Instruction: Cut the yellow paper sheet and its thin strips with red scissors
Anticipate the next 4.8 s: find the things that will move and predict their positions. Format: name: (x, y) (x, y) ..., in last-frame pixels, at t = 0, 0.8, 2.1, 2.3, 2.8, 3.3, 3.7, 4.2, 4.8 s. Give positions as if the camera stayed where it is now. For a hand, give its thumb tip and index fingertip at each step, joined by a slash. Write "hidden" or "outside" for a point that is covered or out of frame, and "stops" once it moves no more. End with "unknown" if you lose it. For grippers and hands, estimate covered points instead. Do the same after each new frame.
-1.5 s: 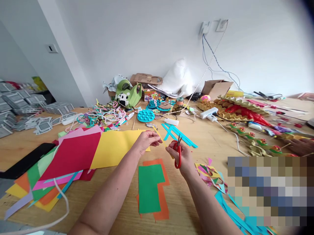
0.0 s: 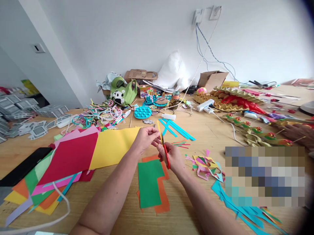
thin yellow paper strip: (160, 132) (162, 138) (159, 133) stops

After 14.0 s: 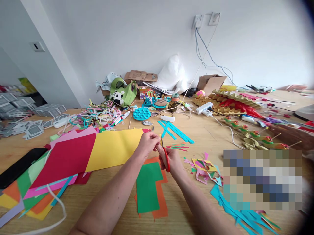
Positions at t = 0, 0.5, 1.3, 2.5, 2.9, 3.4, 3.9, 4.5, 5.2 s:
red scissors: (165, 155) (165, 155) (170, 152) (177, 146) (183, 144) (184, 141) (185, 141) (184, 142) (188, 141)
thin yellow paper strip: (160, 141) (161, 142) (159, 144) (159, 140) (163, 141) (169, 145) (171, 146) (171, 147) (169, 145)
left hand: (160, 139)/(159, 140) (160, 139)/(159, 140) (156, 135)/(155, 137) (158, 134)/(155, 134) (155, 135)/(152, 135) (158, 144)/(158, 143) (161, 144)/(162, 143) (163, 145)/(164, 149) (160, 143)/(160, 145)
right hand: (155, 147)/(160, 159) (155, 147)/(161, 159) (164, 142)/(163, 155) (164, 146)/(168, 145) (172, 144)/(175, 145) (179, 144)/(180, 141) (183, 143)/(182, 143) (183, 142)/(183, 144) (182, 143)/(183, 141)

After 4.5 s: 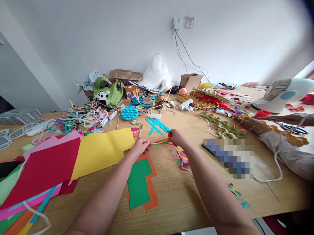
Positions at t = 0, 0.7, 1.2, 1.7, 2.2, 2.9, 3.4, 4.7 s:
red scissors: (170, 136) (173, 135) (170, 134) (176, 133) (156, 150) (156, 151) (156, 150) (158, 153)
thin yellow paper strip: (159, 142) (156, 141) (158, 141) (154, 133) (151, 132) (153, 131) (154, 133) (149, 137)
left hand: (151, 142)/(152, 145) (148, 140)/(149, 142) (155, 141)/(156, 138) (150, 137)/(150, 138) (148, 136)/(148, 136) (150, 137)/(150, 138) (149, 138)/(150, 136) (146, 144)/(151, 135)
right hand: (169, 137)/(169, 138) (168, 137)/(169, 136) (162, 138)/(164, 136) (168, 127)/(167, 133) (147, 147)/(154, 154) (147, 147)/(155, 154) (147, 147)/(155, 154) (148, 152)/(155, 160)

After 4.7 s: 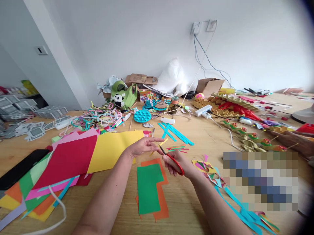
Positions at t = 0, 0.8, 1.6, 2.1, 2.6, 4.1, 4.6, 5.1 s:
red scissors: (171, 160) (175, 154) (188, 146) (187, 146) (183, 148) (176, 137) (185, 143) (185, 147)
thin yellow paper strip: (163, 142) (162, 150) (176, 149) (176, 149) (176, 149) hidden hidden hidden
yellow paper sheet: (115, 149) (115, 149) (115, 149) (115, 150) (117, 151) (142, 129) (140, 132) (139, 131)
left hand: (159, 149)/(165, 141) (164, 153)/(162, 152) (154, 145)/(153, 141) (140, 155)/(146, 144) (138, 147)/(140, 147) (128, 152)/(138, 142) (129, 141)/(125, 131) (137, 148)/(132, 137)
right hand: (161, 158)/(167, 167) (164, 151)/(168, 148) (186, 146)/(187, 146) (184, 142)/(187, 143) (178, 143)/(179, 143) (163, 131)/(163, 131) (174, 138)/(174, 140) (176, 141)/(178, 144)

